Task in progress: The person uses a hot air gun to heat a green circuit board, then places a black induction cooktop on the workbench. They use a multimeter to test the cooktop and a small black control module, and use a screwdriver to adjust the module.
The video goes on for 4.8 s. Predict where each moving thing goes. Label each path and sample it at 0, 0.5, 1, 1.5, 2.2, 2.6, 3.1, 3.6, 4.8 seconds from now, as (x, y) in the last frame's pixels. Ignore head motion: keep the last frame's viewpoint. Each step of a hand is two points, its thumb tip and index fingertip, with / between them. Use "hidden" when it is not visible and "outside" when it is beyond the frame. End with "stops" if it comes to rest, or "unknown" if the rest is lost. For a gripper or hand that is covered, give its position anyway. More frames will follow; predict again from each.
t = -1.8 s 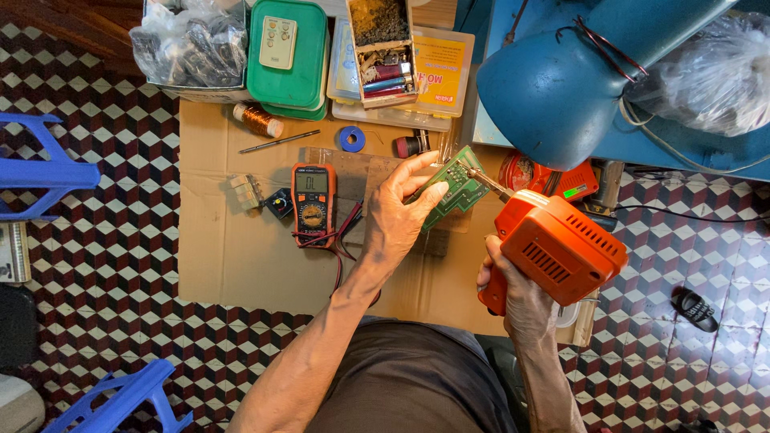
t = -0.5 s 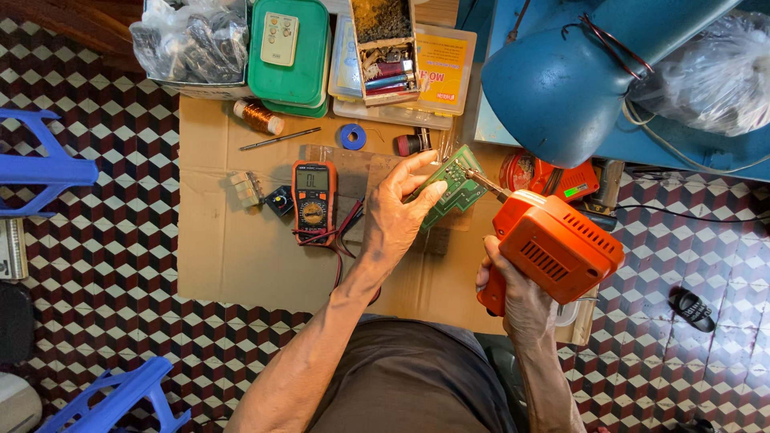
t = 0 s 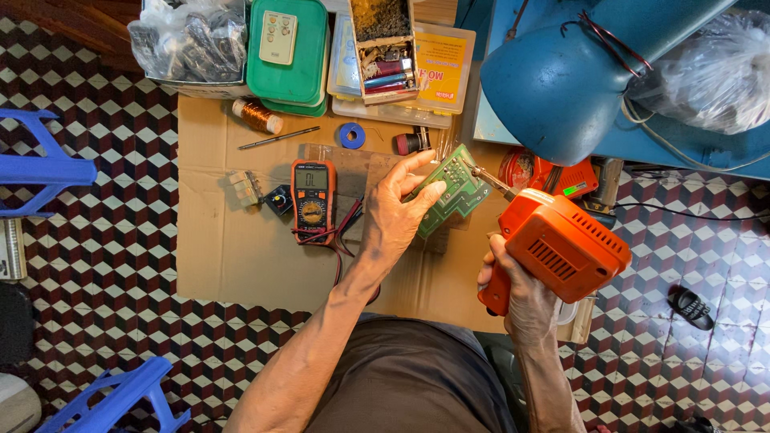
green circuit board with brown back: (452, 190) (452, 193) (452, 193) (437, 185) (433, 182) (428, 179) (426, 177) (426, 177) (455, 195)
orange soldering gun: (558, 245) (554, 245) (551, 245) (546, 244) (544, 244) (544, 245) (544, 245) (544, 245) (597, 276)
left hand: (441, 186)/(432, 153) (443, 187)/(433, 154) (444, 188)/(434, 155) (435, 188)/(433, 167) (429, 187)/(427, 171) (429, 186)/(427, 170) (428, 183)/(428, 168) (428, 185)/(428, 168) (437, 183)/(437, 168)
right hand: (499, 246)/(502, 232) (493, 245)/(497, 237) (491, 245)/(497, 234) (486, 244)/(494, 238) (485, 246)/(488, 240) (486, 247)/(492, 240) (485, 247)/(490, 241) (486, 246)/(489, 242) (540, 267)/(544, 251)

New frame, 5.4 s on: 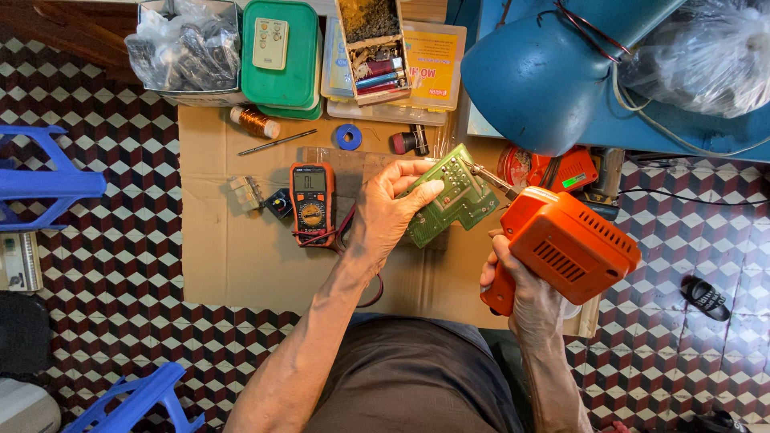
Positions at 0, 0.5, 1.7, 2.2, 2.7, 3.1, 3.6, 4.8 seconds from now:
green circuit board with brown back: (451, 196) (450, 195) (449, 195) (447, 196) (448, 196) (448, 196) (444, 193) (471, 177)
orange soldering gun: (563, 245) (557, 242) (556, 241) (554, 242) (556, 241) (563, 243) (589, 270) (567, 290)
left hand: (437, 185)/(438, 168) (436, 184)/(438, 169) (435, 183)/(436, 168) (433, 184)/(436, 169) (435, 185)/(437, 170) (435, 185)/(437, 170) (436, 184)/(438, 169) (463, 162)/(458, 147)
right hand: (500, 244)/(505, 228) (495, 241)/(500, 232) (493, 242)/(498, 235) (491, 241)/(496, 239) (493, 240)/(499, 232) (501, 242)/(503, 227) (529, 261)/(530, 250) (560, 291)/(584, 287)

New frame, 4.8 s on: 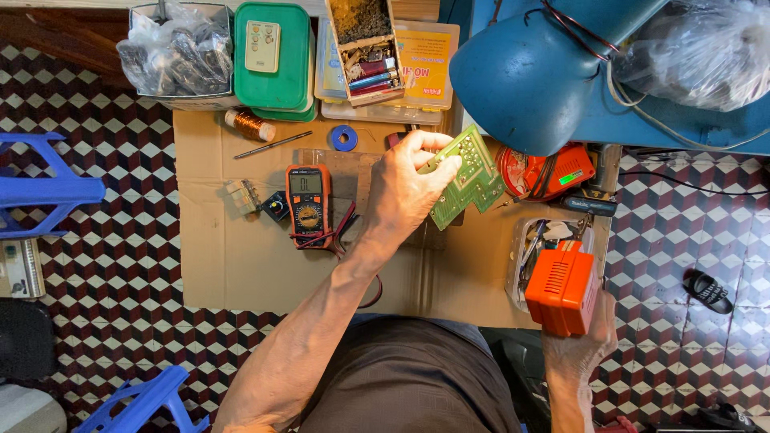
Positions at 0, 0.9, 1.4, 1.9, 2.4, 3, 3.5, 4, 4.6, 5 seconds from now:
green circuit board with brown back: (463, 177) (471, 194) (471, 174) (463, 172) (486, 190) (475, 196) (475, 199) (471, 201) (488, 210) (492, 219)
orange soldering gun: (562, 289) (583, 270) (565, 254) (567, 256) (580, 249) stops
left hand: (455, 162)/(450, 147) (426, 189)/(422, 176) (444, 187)/(446, 176) (446, 188)/(447, 175) (462, 199)/(463, 186) (468, 209)/(470, 194) (465, 210)/(476, 158) (461, 214)/(465, 172) (458, 226)/(446, 182) (466, 235)/(474, 204)
right hand: (556, 290)/(579, 285) (613, 287)/(626, 279) (583, 281)/(602, 260) (570, 278)/(601, 261) (548, 205)/(528, 172) (527, 187)/(502, 159) (515, 188)/(510, 160) (493, 196)/(514, 164) (467, 233)/(541, 189) (485, 246)/(541, 187)

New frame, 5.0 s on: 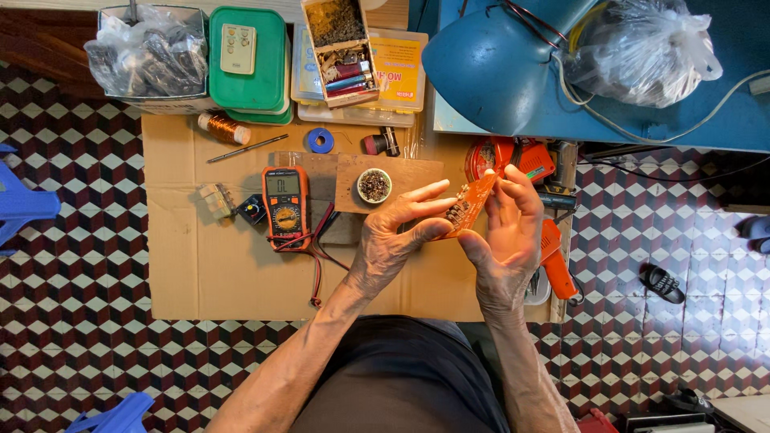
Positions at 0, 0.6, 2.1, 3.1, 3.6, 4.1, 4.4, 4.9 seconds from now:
green circuit board with brown back: (467, 207) (456, 224) (422, 193) outside stops
small black control module: (253, 209) (253, 209) (253, 209) (253, 209) (253, 209) (253, 209) (253, 209) (268, 211)
left hand: (443, 228)/(449, 200) (429, 212)/(441, 220) (414, 206)/(418, 197) (488, 261)/(488, 272) (449, 283)/(454, 296) (433, 283)/(440, 281) (336, 269)/(332, 256) (278, 226)/(263, 203)
right hand: (461, 236)/(508, 181) (516, 211)/(494, 175) (464, 213)/(454, 204) outside outside outside/(759, 139) (463, 273)/(460, 250) (421, 297)/(426, 275)

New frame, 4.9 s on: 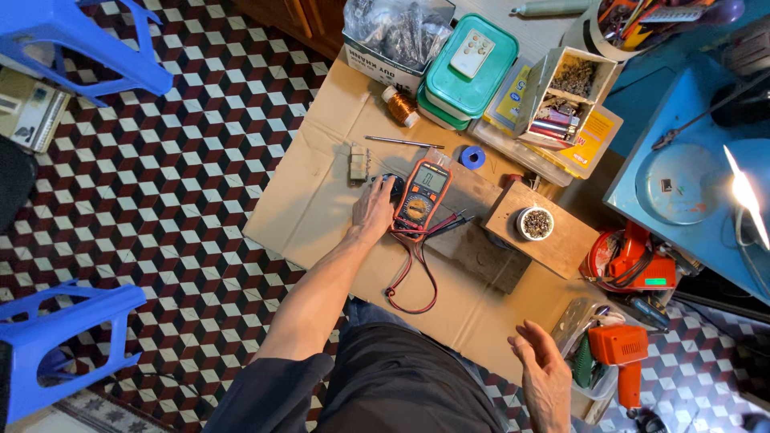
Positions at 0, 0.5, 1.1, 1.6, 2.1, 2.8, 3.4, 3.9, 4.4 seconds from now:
small black control module: (395, 189) (389, 200) (476, 300) (489, 327) (587, 391) outside (710, 361) hidden hidden
small beige block component: (359, 165) (359, 165) (366, 171) (425, 128) (568, 181) outside hidden hidden hidden
left hand: (389, 205)/(390, 179) (378, 201)/(379, 198) (385, 178)/(351, 157) (438, 144)/(422, 120) (604, 205)/(581, 179) outside (658, 315)/(649, 323) (435, 323)/(430, 317) (367, 399)/(366, 392)
right hand: (521, 342)/(525, 324) (492, 307)/(493, 294) (471, 276)/(479, 271) (483, 309)/(480, 300) (573, 372)/(559, 347) outside (716, 336)/(688, 317) (540, 300)/(566, 277) (441, 377)/(441, 344)

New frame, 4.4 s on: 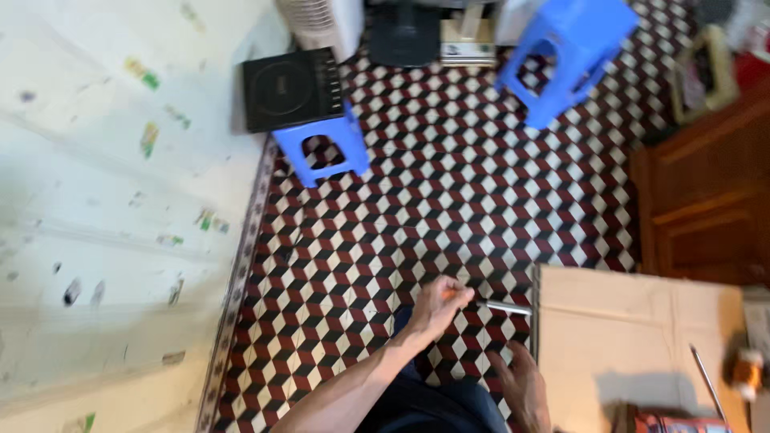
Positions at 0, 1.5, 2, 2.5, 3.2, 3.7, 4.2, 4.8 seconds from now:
black Midea induction cooktop: (292, 89) (240, 208) (181, 200) (183, 202) (356, 169) (482, 251) (563, 259) (602, 256)
left hand: (469, 292)/(462, 293) (137, 191)/(149, 206) (113, 202)/(137, 224) (123, 201)/(142, 217) (338, 104)/(333, 128) (549, 208)/(530, 201) (628, 257)/(637, 259) (662, 278)/(682, 271)
right hand: (493, 357)/(508, 345) (285, 206)/(294, 212) (220, 168)/(249, 177) (250, 195)/(290, 204) (398, 215)/(396, 231) (445, 319)/(445, 309) (490, 298)/(483, 285) (504, 276)/(487, 268)

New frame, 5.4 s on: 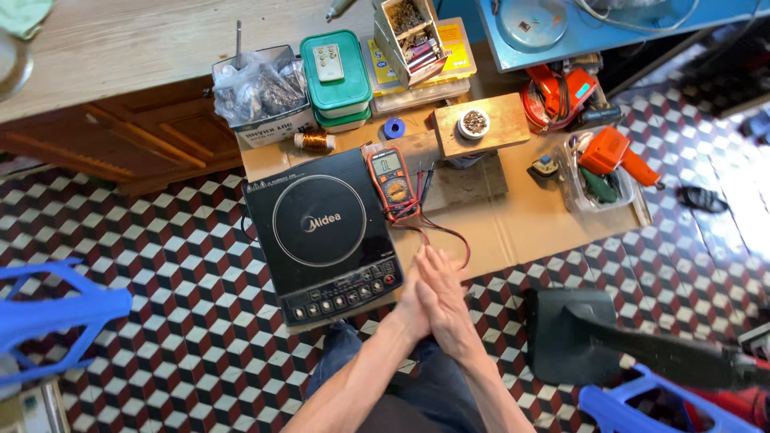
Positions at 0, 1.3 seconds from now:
orange digital multimeter: (392, 183) (375, 185)
left hand: (419, 251)/(447, 256) (404, 195)/(351, 194)
right hand: (430, 283)/(432, 256) (480, 250)/(479, 248)

